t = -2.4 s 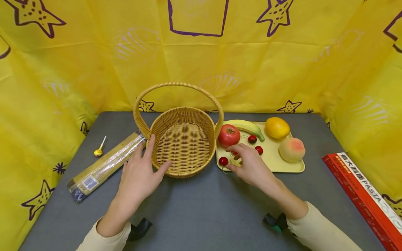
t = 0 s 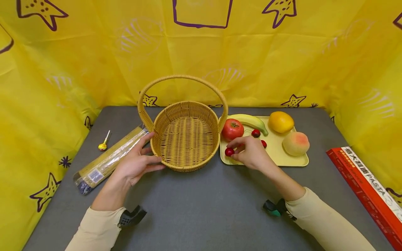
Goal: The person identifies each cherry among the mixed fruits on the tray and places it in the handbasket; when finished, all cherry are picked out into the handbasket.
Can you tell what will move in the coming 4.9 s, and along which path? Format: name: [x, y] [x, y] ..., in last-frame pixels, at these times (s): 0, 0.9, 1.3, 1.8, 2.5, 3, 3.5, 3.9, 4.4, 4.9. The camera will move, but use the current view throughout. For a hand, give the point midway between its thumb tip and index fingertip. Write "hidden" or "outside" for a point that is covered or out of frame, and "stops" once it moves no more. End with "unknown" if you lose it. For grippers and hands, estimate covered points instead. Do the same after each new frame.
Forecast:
red cherry with stem: [229, 152] [231, 144] [221, 140] [199, 140] [176, 139] [170, 138] [164, 138] [163, 141] [164, 145] [163, 149]
right hand: [229, 154] [230, 145] [219, 143] [198, 142] [175, 141] [170, 139] [163, 139] [162, 142] [162, 145] [162, 146]

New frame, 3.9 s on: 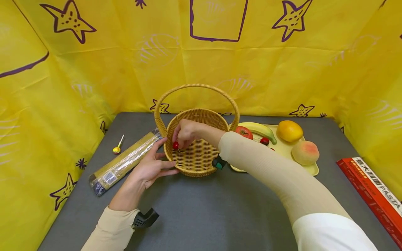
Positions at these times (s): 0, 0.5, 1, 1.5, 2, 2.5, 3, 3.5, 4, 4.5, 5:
right hand: [174, 147] [174, 149] [174, 150] [174, 148] [178, 144] [183, 145] [191, 148] [205, 152] [226, 155] [245, 155] [260, 158]

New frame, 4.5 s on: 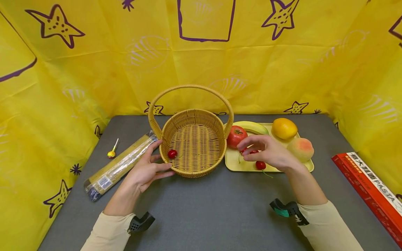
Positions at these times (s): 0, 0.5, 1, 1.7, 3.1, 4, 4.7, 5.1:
red cherry with stem: [260, 165] [260, 165] [260, 165] [259, 165] [259, 163] [258, 163] [242, 152] [226, 146]
right hand: [240, 155] [255, 157] [261, 161] [258, 166] [257, 165] [256, 165] [240, 154] [224, 148]

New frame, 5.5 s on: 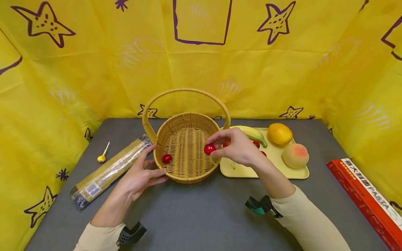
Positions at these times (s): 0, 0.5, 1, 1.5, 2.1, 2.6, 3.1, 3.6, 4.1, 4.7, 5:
red cherry with stem: [209, 149] [195, 141] [185, 137] [179, 135] [177, 134] [174, 134] [169, 140] [167, 146] [166, 152] stops
right hand: [206, 152] [191, 143] [183, 139] [177, 136] [175, 135] [171, 135] [167, 140] [164, 146] [163, 151] [164, 143] [164, 145]

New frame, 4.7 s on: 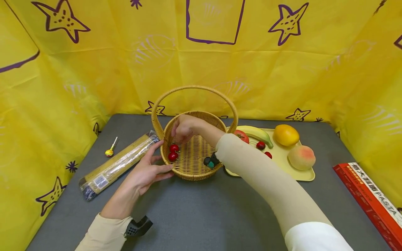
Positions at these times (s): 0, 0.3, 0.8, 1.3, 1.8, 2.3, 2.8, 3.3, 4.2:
right hand: [171, 139] [172, 141] [179, 145] [193, 152] [209, 156] [229, 155] [243, 150] [250, 148] [253, 155]

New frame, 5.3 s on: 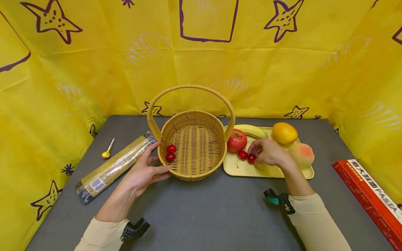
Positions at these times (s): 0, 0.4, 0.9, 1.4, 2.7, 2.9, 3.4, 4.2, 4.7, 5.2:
red cherry with stem: [252, 159] [252, 158] [252, 157] [252, 156] [253, 140] [253, 138] [241, 140] [195, 138] [180, 132] [176, 129]
right hand: [253, 160] [252, 160] [253, 159] [252, 158] [252, 141] [251, 140] [239, 140] [193, 139] [178, 133] [174, 129]

